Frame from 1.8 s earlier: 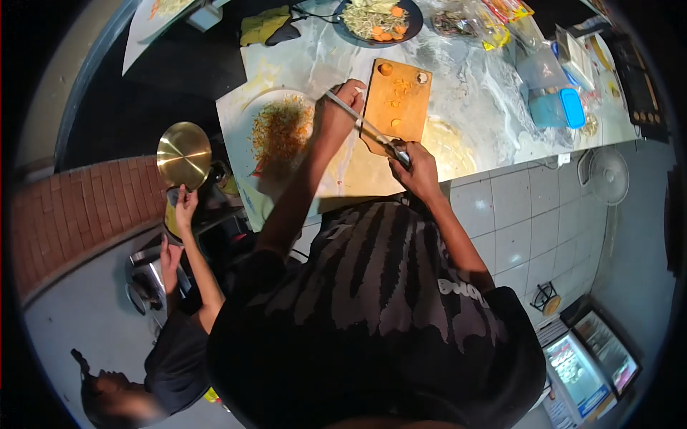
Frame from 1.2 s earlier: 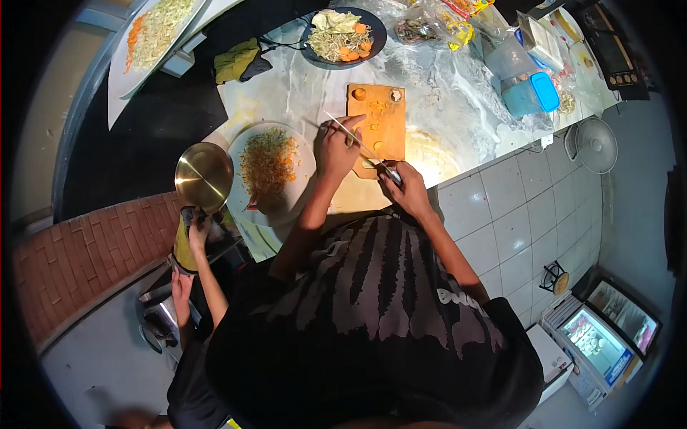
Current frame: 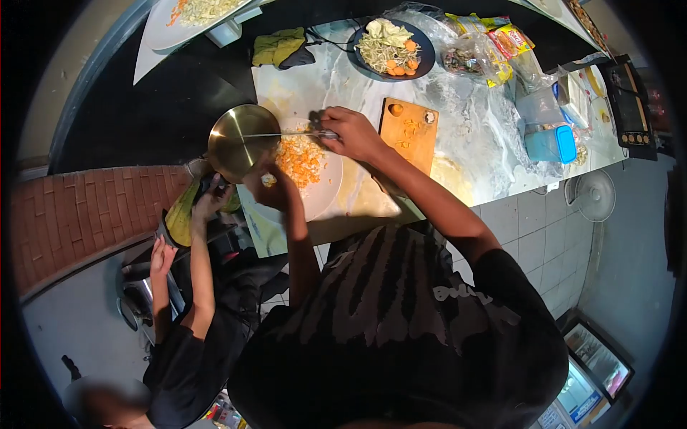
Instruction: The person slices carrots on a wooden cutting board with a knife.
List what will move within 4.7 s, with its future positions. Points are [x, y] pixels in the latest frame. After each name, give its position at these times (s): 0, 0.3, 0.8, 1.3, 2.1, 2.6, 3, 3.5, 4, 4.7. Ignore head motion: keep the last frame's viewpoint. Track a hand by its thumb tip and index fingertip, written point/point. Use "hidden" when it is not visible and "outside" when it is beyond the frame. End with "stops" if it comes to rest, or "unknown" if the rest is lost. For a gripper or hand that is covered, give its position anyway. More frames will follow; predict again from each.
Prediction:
long kitchen knife: [290, 134] [238, 130] [229, 115] [228, 98] [493, 154] [476, 145] [480, 142] [489, 140] stops
round gold metal plate: [244, 143] [243, 140] [240, 143] [230, 135] [347, 96] [347, 96] [347, 96] [345, 89] [342, 89] [342, 94]
left hand: [264, 160]/[262, 154] [256, 161]/[249, 154] [240, 165]/[230, 162] [229, 168]/[219, 163] [410, 220]/[416, 217] [424, 202]/[424, 195] [393, 154]/[393, 137] [364, 123]/[359, 116] [360, 123]/[359, 118] [398, 110]/[397, 89]
right hand: [322, 136]/[325, 128] [278, 131]/[277, 122] [271, 127]/[269, 121] [273, 120]/[267, 110] [482, 190]/[480, 187] [473, 184]/[475, 185] [474, 176]/[475, 176] stops

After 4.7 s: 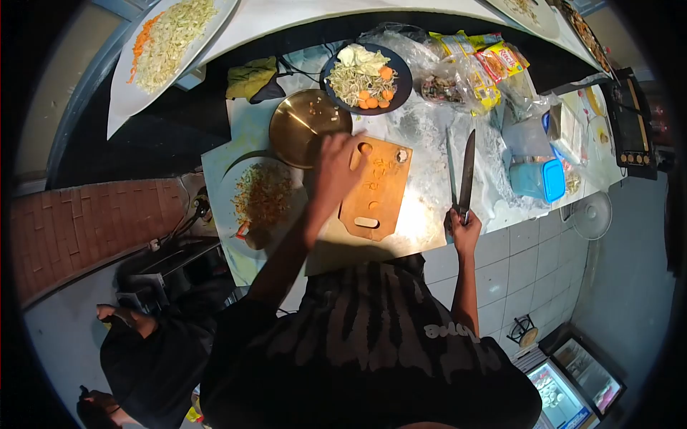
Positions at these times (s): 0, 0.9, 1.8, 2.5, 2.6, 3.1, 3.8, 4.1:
long kitchen knife: [467, 177] [470, 178] [471, 178] [455, 178] [454, 178] [456, 178] [390, 222] [387, 219]
thick carrot chunk: [365, 148] [365, 148] hidden [363, 169] [370, 169] [368, 154] stops
left hand: [363, 153]/[362, 130] [343, 128]/[345, 121] [372, 171]/[378, 150] [370, 170]/[360, 158] [376, 171]/[370, 158] [369, 184]/[360, 169] [373, 207]/[371, 201] [373, 206]/[370, 202]
right hand: [450, 209]/[452, 215] [453, 206]/[455, 215] [452, 206]/[454, 214] [446, 214]/[450, 219] [446, 216]/[450, 219] [447, 215]/[451, 221] [415, 249]/[408, 229] [411, 250]/[404, 228]

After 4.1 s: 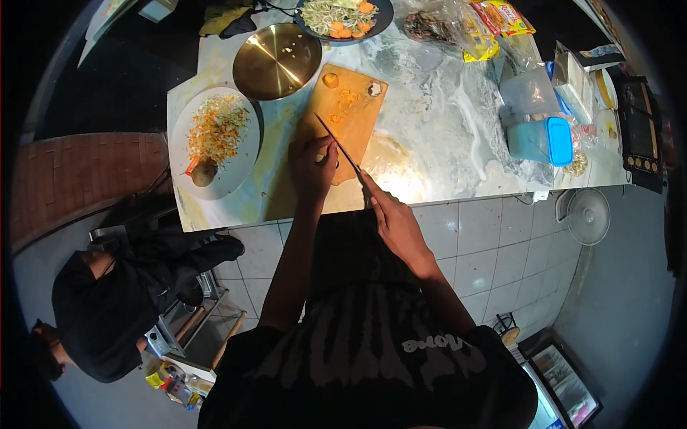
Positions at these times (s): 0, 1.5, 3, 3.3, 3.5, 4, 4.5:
right hand: [374, 197]/[366, 166] [375, 202]/[364, 171] [377, 194]/[366, 162] [375, 196]/[365, 163] [377, 195]/[366, 161] [373, 190]/[360, 156] [375, 189]/[363, 152]

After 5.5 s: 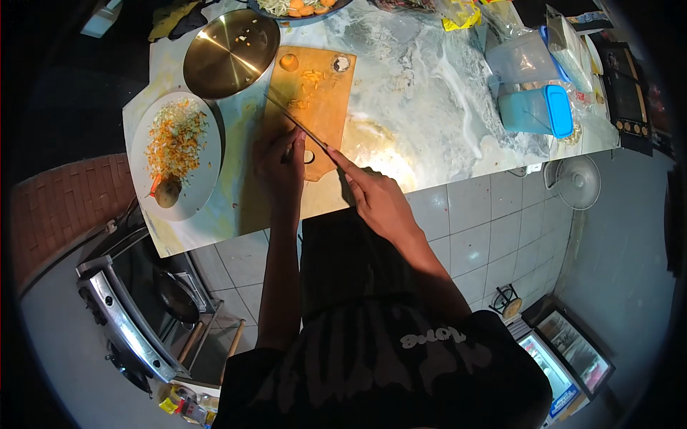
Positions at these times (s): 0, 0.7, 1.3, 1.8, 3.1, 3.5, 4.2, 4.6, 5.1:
long kitchen knife: [309, 133] [302, 134] [304, 130] [306, 135] [304, 136] [301, 136] [297, 123] [296, 132] [297, 131]
right hand: [352, 178]/[333, 142] [342, 177]/[325, 141] [347, 176]/[330, 140] [347, 177]/[330, 142] [342, 177]/[323, 142] [339, 174]/[321, 138] stops

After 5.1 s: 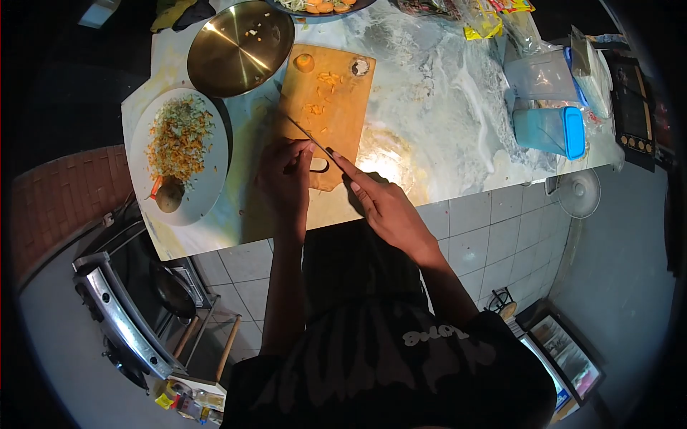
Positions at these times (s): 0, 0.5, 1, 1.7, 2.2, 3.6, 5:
long kitchen knife: [313, 139] [316, 145] [328, 126] [359, 147] [427, 169] [404, 124] [401, 129]
left hand: [311, 146]/[305, 141] [312, 145]/[304, 142] [318, 135]/[309, 129] [357, 169]/[351, 125] [325, 57]/[318, 25] [255, 87]/[253, 55] [253, 91]/[248, 82]
right hand: [355, 182]/[339, 150] [356, 186]/[340, 156] [373, 171]/[358, 138] [392, 185]/[383, 156] [443, 215]/[448, 185] [422, 168]/[417, 170] [418, 173]/[418, 178]

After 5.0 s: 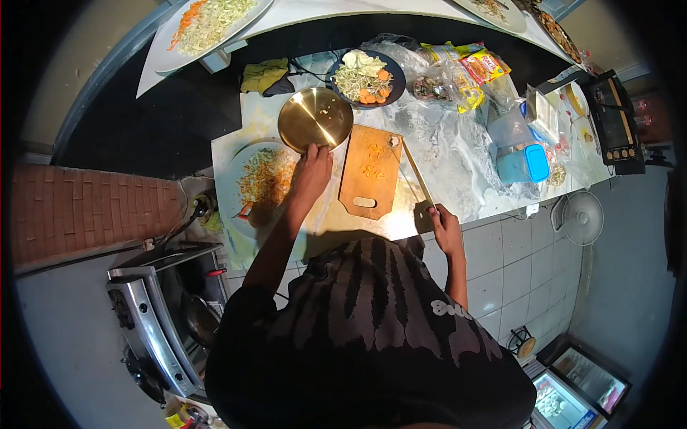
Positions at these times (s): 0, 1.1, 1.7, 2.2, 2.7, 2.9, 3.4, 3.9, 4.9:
long kitchen knife: [420, 179] [423, 182] [421, 181] [409, 182] [396, 176] [394, 175] [396, 165] [395, 170] [419, 173]
thick carrot chunk: hidden hidden hidden [316, 145] [326, 163] [330, 170] [340, 188] [358, 182] [364, 171]
left hand: [331, 153]/[326, 146] [323, 145]/[321, 145] [321, 146]/[321, 145] [323, 136]/[317, 138] [328, 152]/[334, 157] [337, 161]/[344, 162] [347, 180]/[346, 174] [363, 178]/[359, 169] [333, 161]/[332, 160]
right hand: [431, 205]/[432, 210] [433, 208]/[433, 212] [431, 207]/[432, 212] [426, 206]/[427, 211] [421, 187]/[423, 189] [424, 187]/[428, 189] [422, 174]/[424, 170] [418, 188]/[425, 197] [432, 201]/[426, 212]

